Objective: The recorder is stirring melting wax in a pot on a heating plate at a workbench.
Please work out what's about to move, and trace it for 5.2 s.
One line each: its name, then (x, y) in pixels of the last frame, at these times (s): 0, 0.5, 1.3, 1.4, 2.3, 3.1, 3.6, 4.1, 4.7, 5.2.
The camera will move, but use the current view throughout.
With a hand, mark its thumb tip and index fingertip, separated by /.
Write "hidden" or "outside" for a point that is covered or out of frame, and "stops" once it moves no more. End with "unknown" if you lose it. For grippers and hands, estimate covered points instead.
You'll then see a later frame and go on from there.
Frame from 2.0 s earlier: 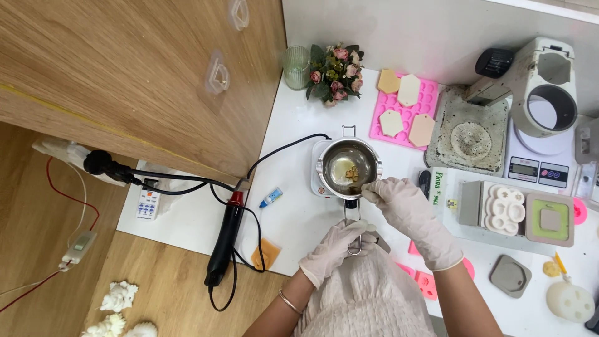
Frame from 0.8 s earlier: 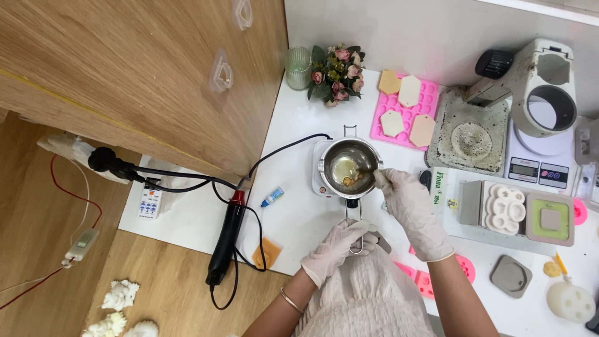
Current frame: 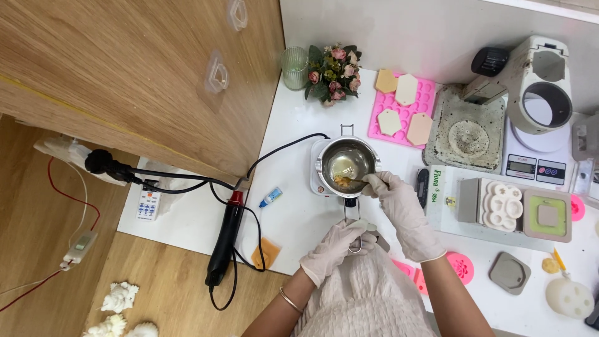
gold stirring spoon: (358, 182) (369, 176) (373, 168) (373, 168) (375, 169) (374, 172) (371, 180) (363, 188) (367, 170) (367, 168)
left hand: (362, 225)/(371, 227) (363, 226)/(372, 228) (367, 213)/(381, 224) (368, 214)/(381, 223) (366, 217)/(374, 220) (366, 216)/(371, 220) stops
right hand: (371, 179)/(367, 180) (378, 176)/(378, 179) (379, 171)/(376, 176) (383, 174)/(382, 173) (391, 174)/(391, 171) (387, 180)/(395, 181) (384, 186)/(394, 192) (374, 196)/(378, 197) (375, 180)/(383, 181) (377, 176)/(384, 177)

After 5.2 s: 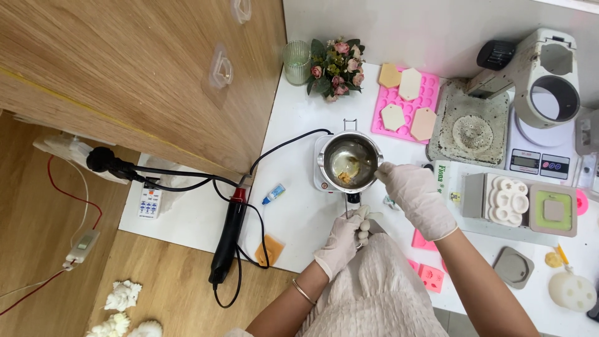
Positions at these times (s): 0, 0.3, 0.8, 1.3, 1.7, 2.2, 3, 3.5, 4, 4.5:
left hand: (365, 210)/(373, 214) (364, 211)/(372, 214) (364, 211)/(375, 217) (365, 211)/(372, 215) (361, 214)/(366, 217) (361, 219)/(362, 229) (361, 220)/(364, 227) (361, 222)/(369, 225) (360, 219)/(361, 226) (360, 218)/(360, 227)
right hand: (379, 172)/(386, 173) (374, 177)/(379, 175) (382, 169)/(390, 166) (386, 168)/(385, 165) (388, 158)/(386, 159) stops

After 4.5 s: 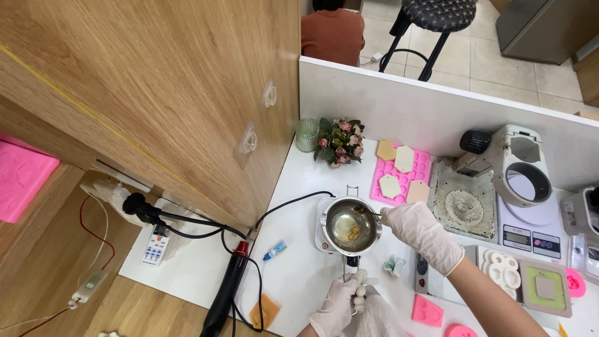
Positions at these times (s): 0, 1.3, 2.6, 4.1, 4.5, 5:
gold stirring spoon: (371, 213) (371, 215) (364, 237) (372, 241) (362, 248) (376, 224)
right hand: (384, 218)/(388, 217) (391, 213)/(392, 214) (382, 244)/(390, 242) (382, 248)/(395, 251) (370, 253)/(374, 260) (387, 234)/(396, 238)

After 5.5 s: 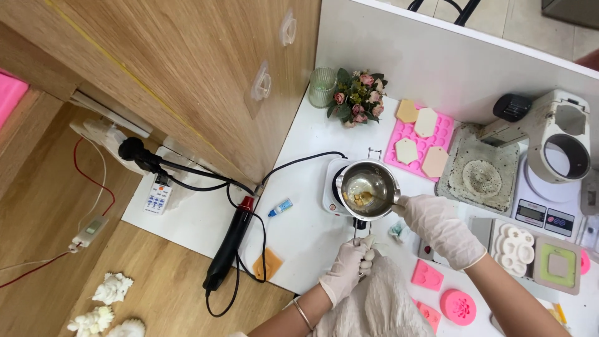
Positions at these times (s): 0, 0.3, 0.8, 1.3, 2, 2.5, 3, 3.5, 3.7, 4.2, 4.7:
gold stirring spoon: (384, 200) (377, 215) (375, 196) (376, 193) (380, 188) (387, 192) (391, 189) (387, 197) (387, 193) (380, 202) (378, 200)
left hand: (369, 242)/(374, 246) (371, 245)/(374, 248) (371, 243)/(377, 248) (369, 241)/(376, 246) (371, 243)/(378, 246) (338, 246)/(331, 246) (90, 302)/(113, 247) (342, 232)/(329, 205) (366, 244)/(337, 219) (373, 242)/(376, 254) (368, 238)/(375, 255)
right hand: (395, 211)/(400, 210) (387, 221)/(387, 214) (389, 202)/(395, 204) (382, 207)/(390, 215) (390, 199)/(398, 200) (401, 203)/(410, 204) (407, 204)/(416, 205) (400, 201)/(410, 212) (407, 200)/(414, 201) (392, 212)/(403, 216) (400, 209)/(404, 211)

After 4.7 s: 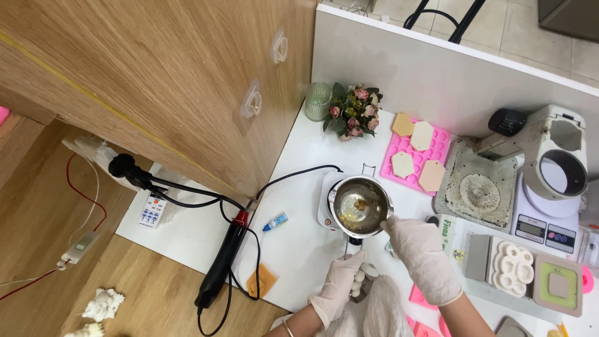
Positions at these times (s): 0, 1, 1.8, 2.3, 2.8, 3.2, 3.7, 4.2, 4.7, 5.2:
steel melting pot with wire handle: (360, 206) (363, 206) (362, 207) (359, 207) (361, 208) (362, 208) (359, 206) (361, 209) (362, 210) (364, 221)
gold stirring spoon: (373, 214) (372, 223) (372, 225) (365, 229) (374, 216) (380, 219) (377, 218) (380, 209) (374, 229) (374, 238)
left hand: (363, 254)/(370, 272) (364, 254)/(367, 271) (364, 255)/(368, 271) (361, 256)/(365, 269) (361, 257)/(364, 269) (359, 257)/(364, 269) (361, 255)/(366, 270) (360, 255)/(360, 267) (362, 257)/(361, 267) (320, 300)/(322, 300)
right hand: (395, 223)/(400, 226) (388, 241)/(388, 241) (385, 235)/(388, 237) (387, 237)/(389, 239) (388, 231)/(394, 232) (390, 230)/(395, 231) (394, 232)/(398, 233) (393, 227)/(400, 242) (385, 229)/(397, 224) (364, 262)/(355, 257)

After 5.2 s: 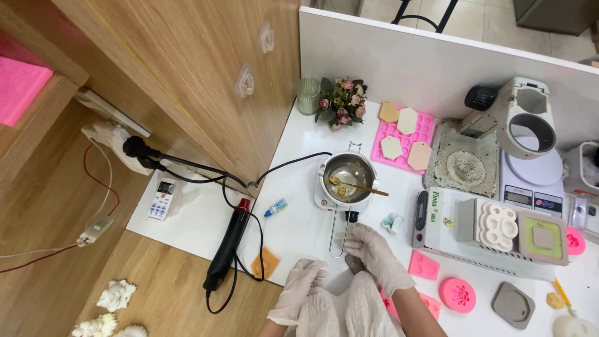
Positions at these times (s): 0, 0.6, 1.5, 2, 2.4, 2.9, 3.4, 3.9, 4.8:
gold stirring spoon: (359, 187) (359, 187) (359, 187) (359, 187) (359, 187) (360, 189) (371, 181) (367, 186) (356, 193)
small orange wax piece: (267, 261) (267, 261) (267, 261) (268, 269) (270, 262) (341, 185) (347, 174) stops
left hand: (317, 262)/(320, 265) (320, 288)/(318, 288) (275, 283)/(269, 252) (271, 275)/(254, 272) (276, 265)/(260, 265) (343, 192)/(334, 184) (353, 229)/(336, 227) (353, 226)/(352, 233) (355, 227)/(353, 234)
right hand: (356, 230)/(348, 228) (348, 235)/(342, 229) (367, 280)/(361, 280) (366, 278)/(361, 280) (374, 279)/(367, 279) (374, 187)/(381, 197) (383, 195)/(390, 198) (378, 199)/(382, 199) (370, 204)/(372, 202)

